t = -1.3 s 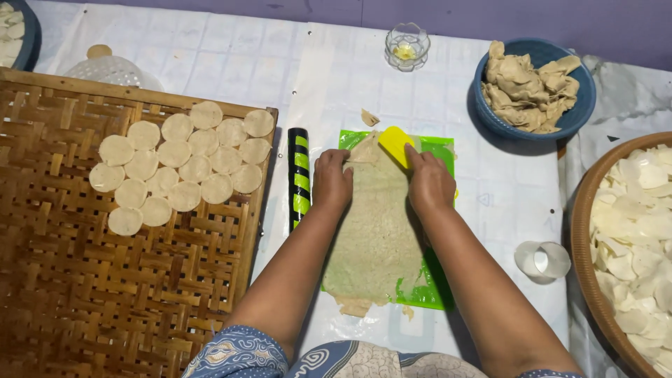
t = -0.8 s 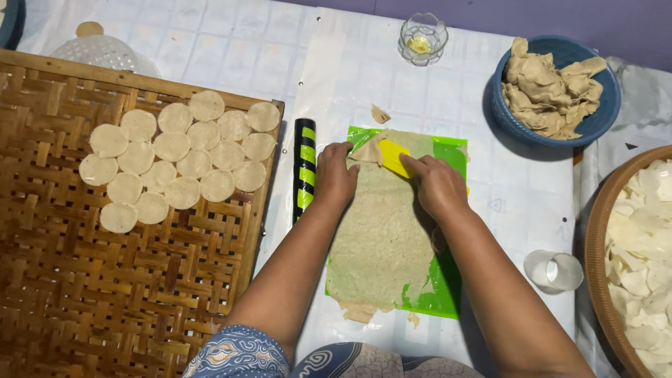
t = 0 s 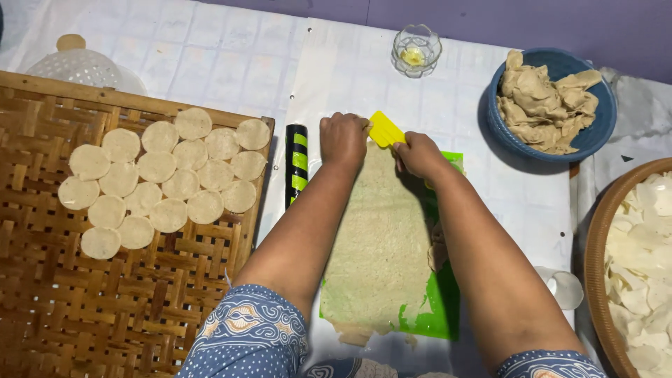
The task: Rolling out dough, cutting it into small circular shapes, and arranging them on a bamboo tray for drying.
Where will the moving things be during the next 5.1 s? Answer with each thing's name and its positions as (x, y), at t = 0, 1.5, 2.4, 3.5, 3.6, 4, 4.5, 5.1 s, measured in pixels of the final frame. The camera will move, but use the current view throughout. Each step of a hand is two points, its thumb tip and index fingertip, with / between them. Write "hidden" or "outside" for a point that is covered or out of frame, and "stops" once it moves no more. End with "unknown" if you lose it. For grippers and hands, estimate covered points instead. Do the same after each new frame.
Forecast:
green and black striped rolling pin: (297, 176) (311, 196) (312, 235) (356, 251) (419, 287) (431, 270) (423, 247) (420, 299)
yellow plastic spatula: (396, 140) (506, 282) stops
small translucent plastic cup: (562, 289) (569, 245) (536, 227) stops
left hand: (366, 131)/(369, 126) (323, 235)/(300, 204) (415, 297)/(453, 278) (322, 281)/(311, 249) (357, 289)/(362, 258) (401, 269)/(411, 234) (391, 211)/(381, 181) (367, 287)/(383, 264)
right hand: (395, 146)/(401, 155) (558, 254)/(562, 259) (457, 281)/(458, 225) (527, 331)/(529, 332) (536, 319)/(532, 309) (465, 239)/(467, 223) (449, 206)/(457, 176) (451, 299)/(451, 267)

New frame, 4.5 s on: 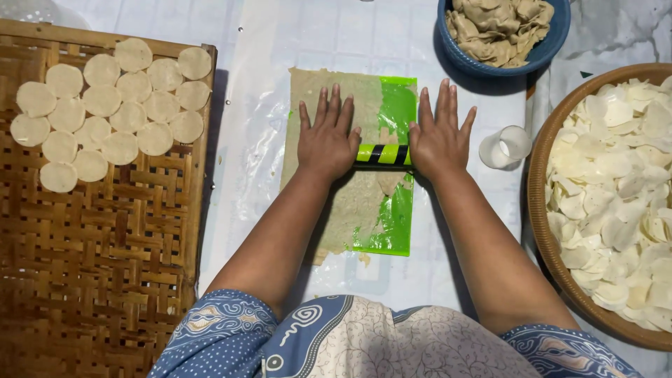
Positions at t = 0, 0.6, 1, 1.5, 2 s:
green and black striped rolling pin: (382, 155) (377, 202) (368, 160) (358, 118) (353, 114)
left hand: (358, 128)/(350, 99) (334, 202)/(347, 178) (345, 162)/(333, 131) (327, 83)/(314, 56) (324, 116)/(319, 90)
right hand: (415, 121)/(425, 91) (417, 214)/(417, 183) (390, 166)/(414, 138) (381, 81)/(391, 60) (382, 125)/(395, 103)

